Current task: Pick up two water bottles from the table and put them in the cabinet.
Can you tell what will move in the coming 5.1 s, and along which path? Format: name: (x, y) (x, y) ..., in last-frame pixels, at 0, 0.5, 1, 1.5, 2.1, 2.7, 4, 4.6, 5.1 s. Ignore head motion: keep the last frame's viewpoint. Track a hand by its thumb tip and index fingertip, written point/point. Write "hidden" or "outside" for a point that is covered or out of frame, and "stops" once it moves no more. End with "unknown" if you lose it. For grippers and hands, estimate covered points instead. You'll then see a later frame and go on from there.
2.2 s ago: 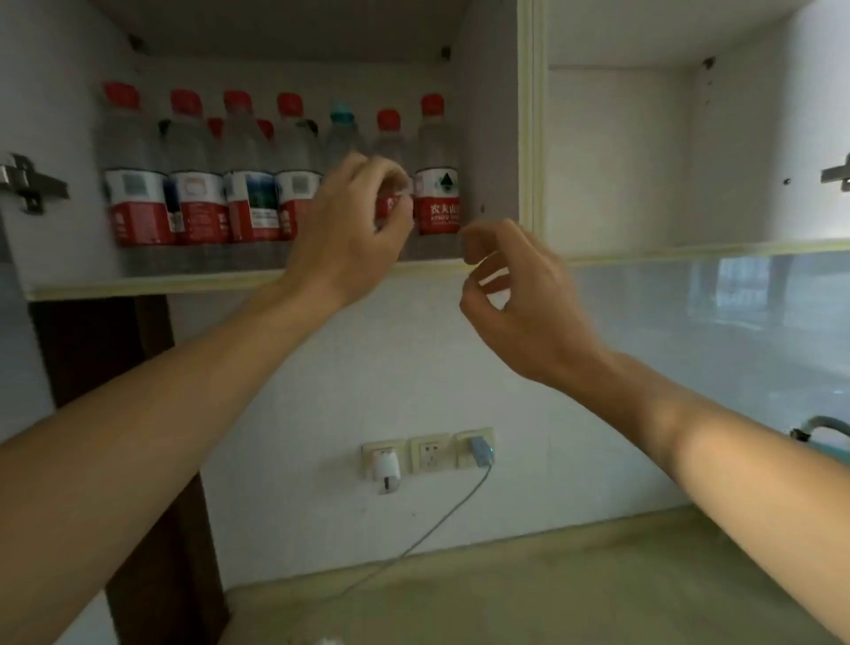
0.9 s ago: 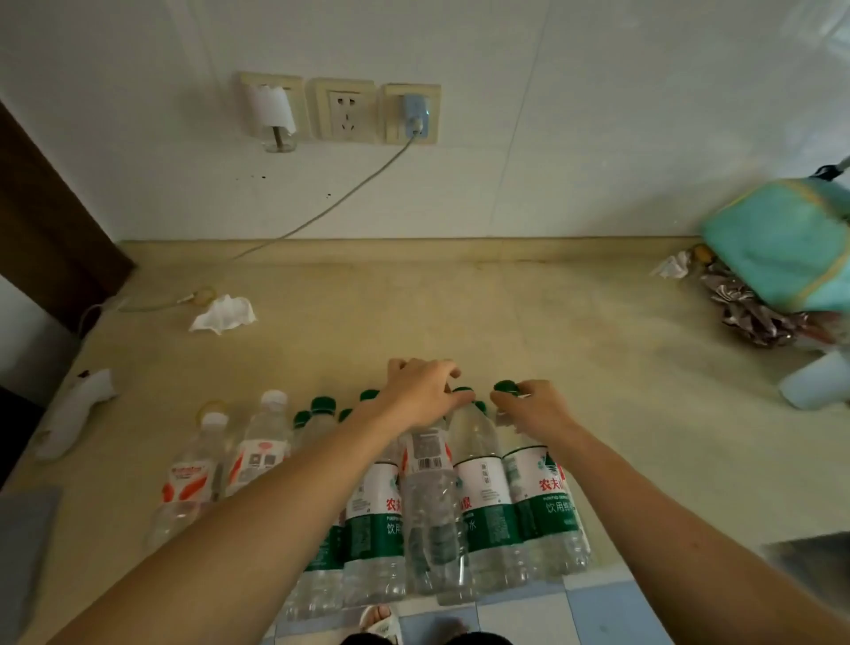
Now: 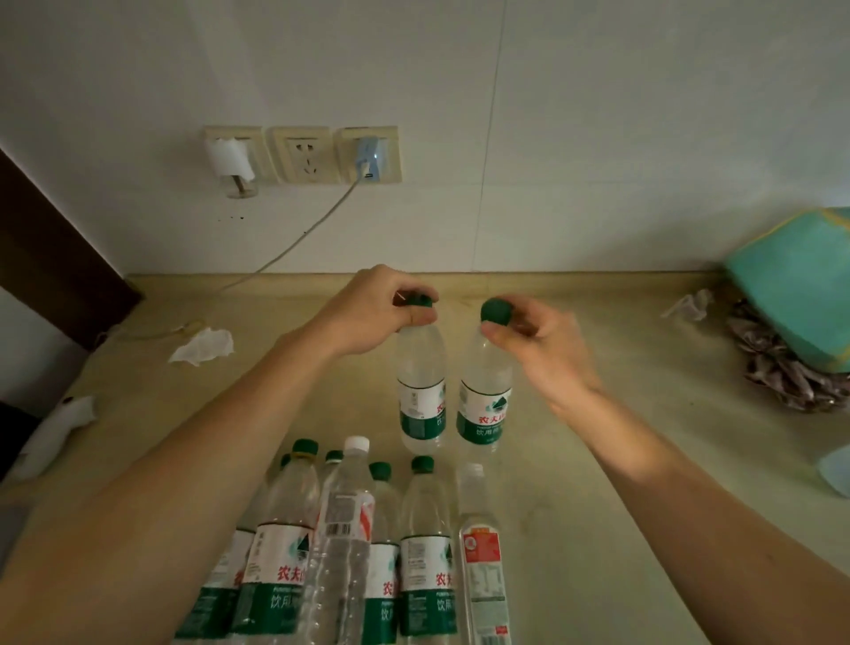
green-capped water bottle: (421, 379) (447, 373) (438, 370) (439, 356) hidden hidden hidden hidden hidden
green-capped water bottle: (486, 379) (488, 373) (481, 371) (506, 350) hidden hidden hidden hidden hidden
left hand: (435, 314)/(439, 295) (456, 346)/(455, 317) (459, 406)/(423, 363) (458, 383)/(428, 347) unknown
right hand: (480, 326)/(483, 306) (476, 348)/(484, 326) (466, 411)/(480, 363) (482, 391)/(505, 349) unknown

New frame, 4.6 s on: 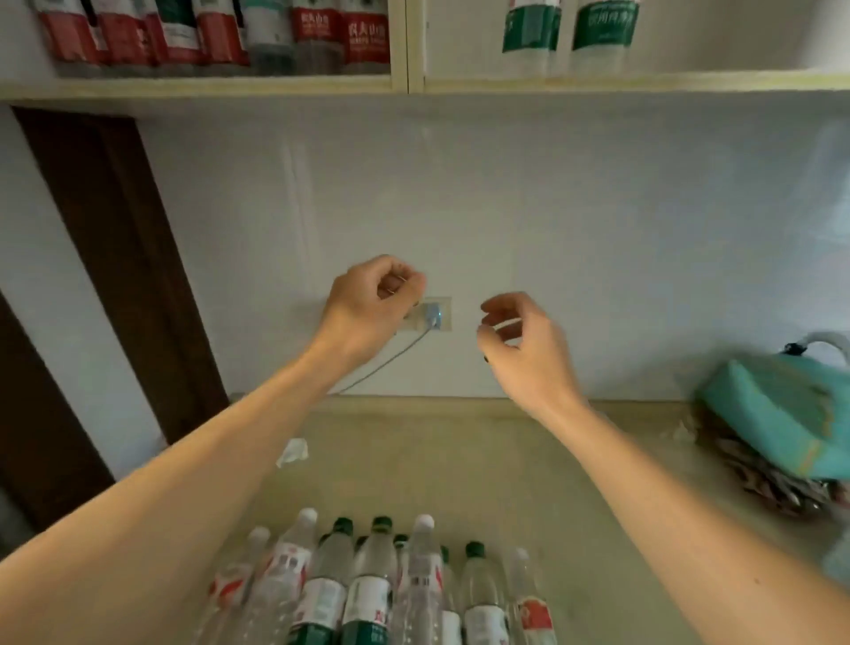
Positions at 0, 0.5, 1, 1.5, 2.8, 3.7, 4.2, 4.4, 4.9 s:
green-capped bottle with yellow neck ring: (371, 588) (371, 588) (364, 633) (408, 459) (438, 469) (460, 337) outside outside outside
white-capped water bottle with red and white label: (420, 585) (420, 585) (415, 633) (451, 479) (490, 470) (546, 356) outside outside outside
left hand: (420, 278)/(418, 288) (375, 514)/(373, 504) (393, 522)/(384, 535) (408, 406)/(413, 395) (459, 494)/(426, 456) (484, 370)/(442, 321) outside outside outside
right hand: (483, 326)/(482, 309) (424, 525)/(432, 512) (410, 530)/(413, 546) (443, 430)/(452, 418) (476, 506)/(490, 464) (512, 394)/(539, 357) (664, 26)/outside outside outside

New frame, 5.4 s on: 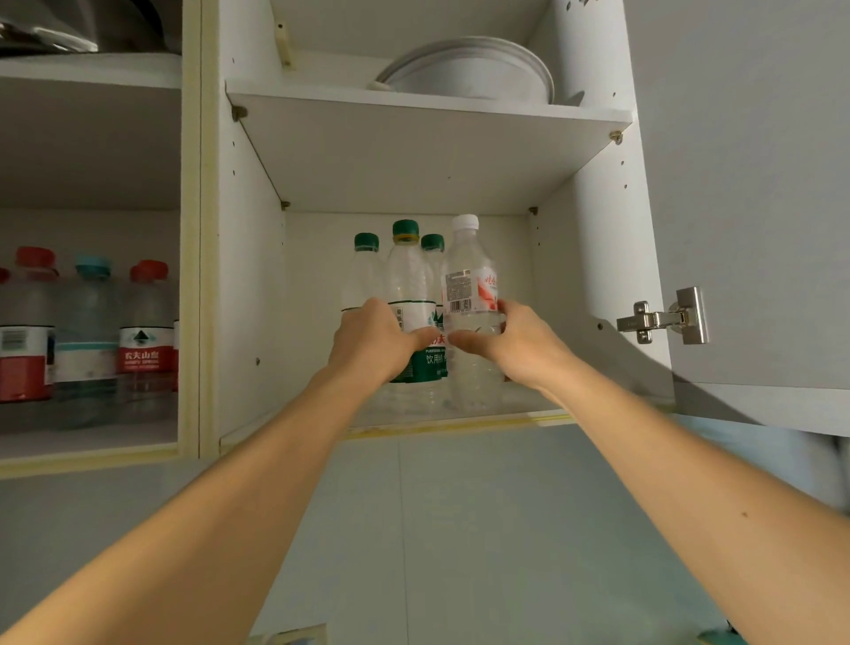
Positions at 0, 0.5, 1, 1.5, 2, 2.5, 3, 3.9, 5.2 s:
white-capped water bottle with red and white label: (471, 313) (475, 316) (476, 315) (466, 296) stops
left hand: (438, 329)/(404, 339) (447, 330)/(418, 339) (428, 335)/(405, 335) (238, 470)/(235, 514) outside outside outside outside outside
right hand: (446, 330)/(464, 307) (451, 335)/(468, 315) (460, 337)/(485, 313) (332, 473)/(334, 493) outside outside outside outside outside

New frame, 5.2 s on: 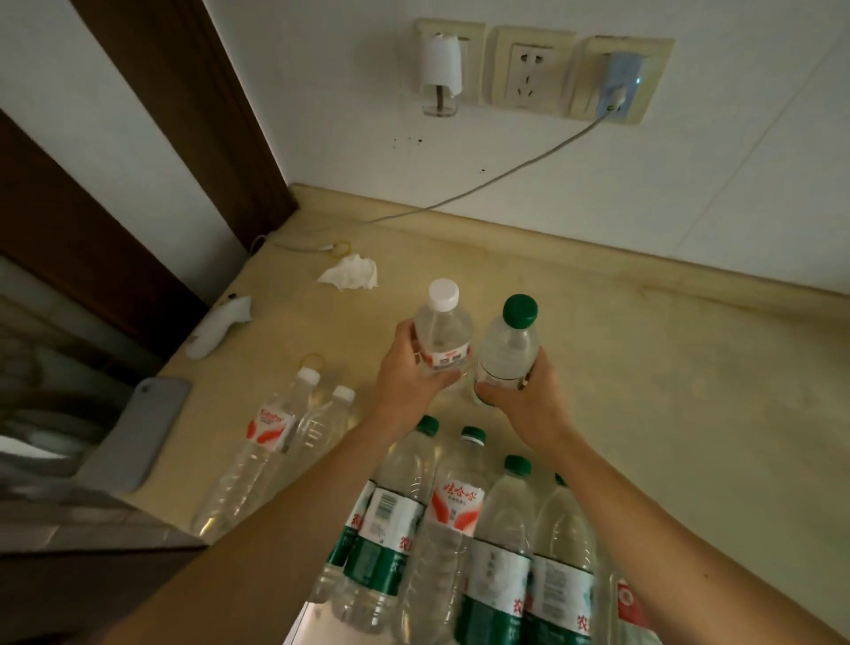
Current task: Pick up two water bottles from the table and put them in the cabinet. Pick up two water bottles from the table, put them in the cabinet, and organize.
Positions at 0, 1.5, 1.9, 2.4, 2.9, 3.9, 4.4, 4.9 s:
green-capped water bottle: (560, 575) (560, 575) (560, 575) (560, 575) (560, 575) (560, 575) (560, 575) (558, 598)
clear bottle with wide white cap and orange-red label: (630, 605) (630, 605) (630, 605) (630, 605) (630, 605) (630, 605) (630, 605) (629, 627)

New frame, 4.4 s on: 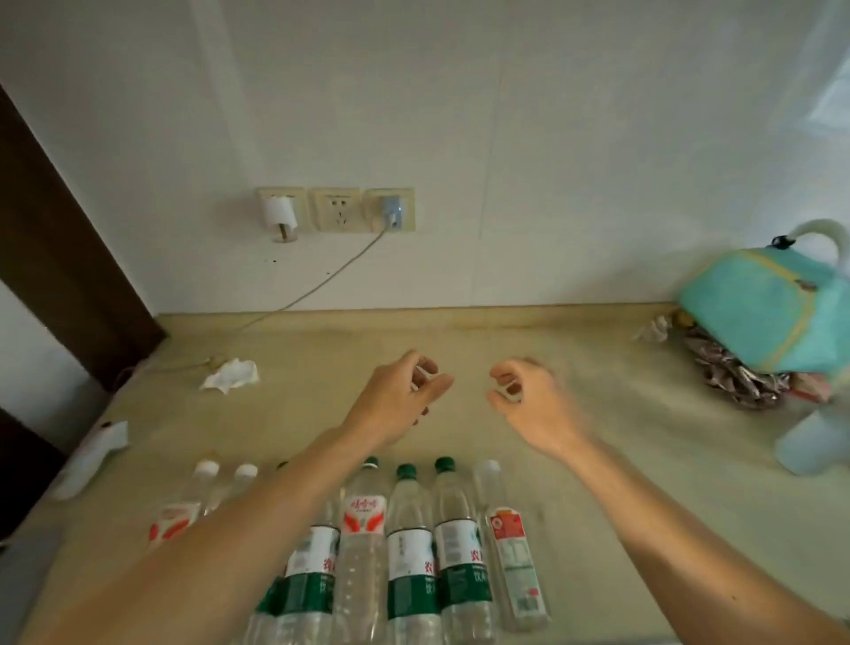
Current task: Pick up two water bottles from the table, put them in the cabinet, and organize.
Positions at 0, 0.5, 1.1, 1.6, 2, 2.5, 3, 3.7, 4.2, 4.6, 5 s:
green-capped water bottle: (460, 548) (462, 555) (463, 473) (472, 409) (470, 406) (459, 405) (461, 380) hidden hidden outside outside
clear bottle with wide white cap and orange-red label: (510, 545) (513, 549) (529, 456) (524, 421) (520, 422) (514, 424) (537, 389) hidden hidden outside outside
left hand: (450, 375)/(435, 373) (463, 474)/(448, 469) (458, 404)/(456, 399) (462, 389)/(462, 363) (468, 402)/(454, 368) (482, 437)/(445, 404) (482, 416)/(446, 377) outside unknown
right hand: (490, 393)/(489, 376) (476, 480)/(487, 473) (499, 406)/(508, 384) (506, 413)/(523, 383) (509, 425)/(523, 382) (503, 464)/(497, 424) (507, 433)/(518, 398) outside outside outside outside

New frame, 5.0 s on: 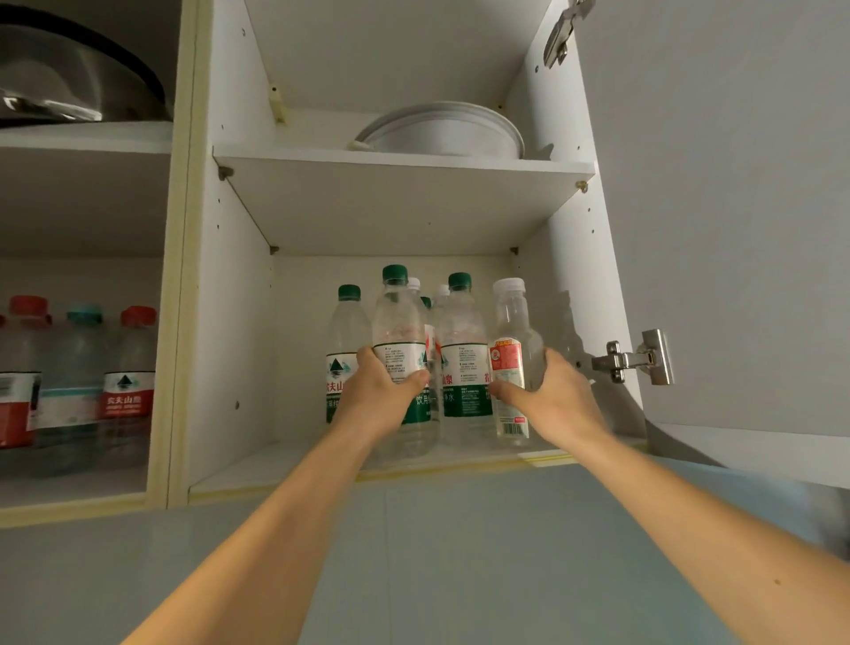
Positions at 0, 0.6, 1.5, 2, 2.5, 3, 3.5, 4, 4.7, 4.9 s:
green-capped water bottle: (345, 354) (345, 354) (345, 354) (353, 357) (350, 364) (341, 362) (338, 363) (307, 368) (305, 374) (306, 375)
green-capped bottle with yellow neck ring: hidden (387, 357) (387, 357) (387, 357) (387, 357) (387, 357) (387, 357) (376, 367) (344, 373) (347, 374)
white-capped water bottle with red and white label: (422, 326) (422, 326) (422, 326) (425, 361) (429, 360) (444, 362) (443, 352) stops
green-capped water bottle: (401, 359) (439, 360) (465, 361) (463, 347) (469, 352) (480, 352) (485, 359) stops
clear bottle with wide white cap and orange-red label: (515, 362) (534, 360) stops
left hand: (423, 369)/(392, 355) (466, 371)/(417, 349) (473, 370)/(431, 326) (380, 390)/(327, 336) (370, 400)/(330, 338) (368, 398)/(325, 337) (369, 400)/(319, 323) (324, 407)/(275, 329) (317, 408)/(322, 319) (318, 406)/(321, 322)
right hand: (488, 381)/(526, 361) (516, 381)/(564, 332) (517, 385)/(564, 336) (422, 416)/(410, 379) (420, 419)/(405, 390) (444, 416)/(431, 394) (402, 368)/(382, 330) (365, 363)/(393, 339) (334, 386)/(347, 378) (333, 384)/(348, 374)

